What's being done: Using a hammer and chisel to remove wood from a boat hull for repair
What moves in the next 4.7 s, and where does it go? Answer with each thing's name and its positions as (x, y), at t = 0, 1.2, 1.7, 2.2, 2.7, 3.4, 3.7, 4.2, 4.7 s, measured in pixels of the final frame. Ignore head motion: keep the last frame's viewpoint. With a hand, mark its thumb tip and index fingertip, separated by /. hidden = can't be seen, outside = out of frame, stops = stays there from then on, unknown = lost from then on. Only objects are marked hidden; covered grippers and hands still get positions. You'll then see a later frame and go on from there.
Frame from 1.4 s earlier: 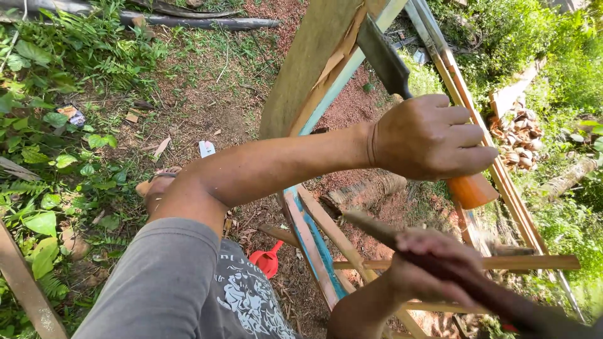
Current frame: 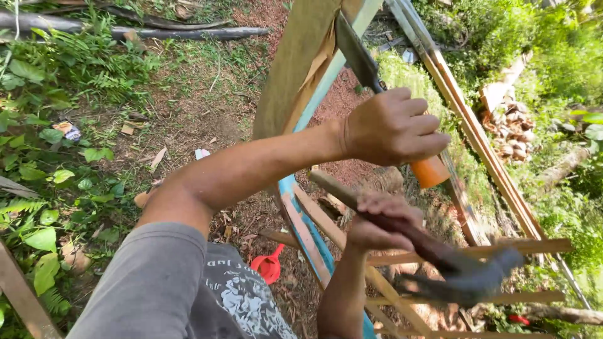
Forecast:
orange-handled chisel: (381, 90) (373, 113) (368, 104) (365, 96) (322, 125) (347, 121) (348, 117) (337, 128) (365, 114)
claw hammer with dark wooden handle: (433, 252) (442, 289) (418, 277) (387, 213) (371, 228) (410, 278) (379, 246) (368, 227) (410, 277)
left hand: (443, 142)/(430, 143) (429, 168)/(414, 168) (426, 160)/(418, 159) (427, 151)/(415, 148) (374, 134)/(360, 126) (400, 169)/(392, 166) (400, 163)/(392, 160) (367, 182)/(358, 177) (414, 168)/(400, 166)
right hand: (418, 255)/(386, 212) (424, 303)/(403, 258) (408, 277)/(384, 237) (382, 249)/(360, 215) (367, 243)/(352, 233) (395, 291)/(370, 249) (345, 240)/(347, 225) (370, 233)/(341, 229) (397, 287)/(372, 243)

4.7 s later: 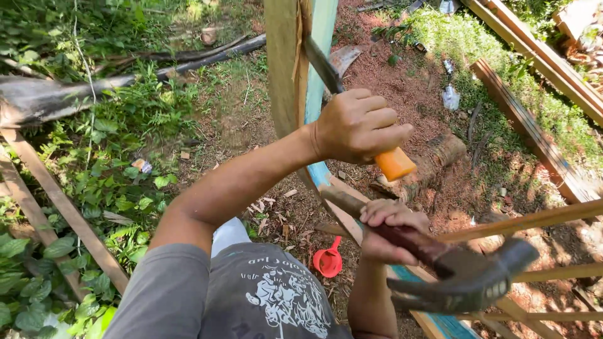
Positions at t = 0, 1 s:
orange-handled chisel: (341, 92) (282, 22)
claw hammer with dark wooden handle: (435, 254) (328, 219)
left hand: (404, 136)/(393, 136) (302, 31)/(293, 29)
right hand: (420, 266)/(391, 223) (326, 236)/(315, 238)

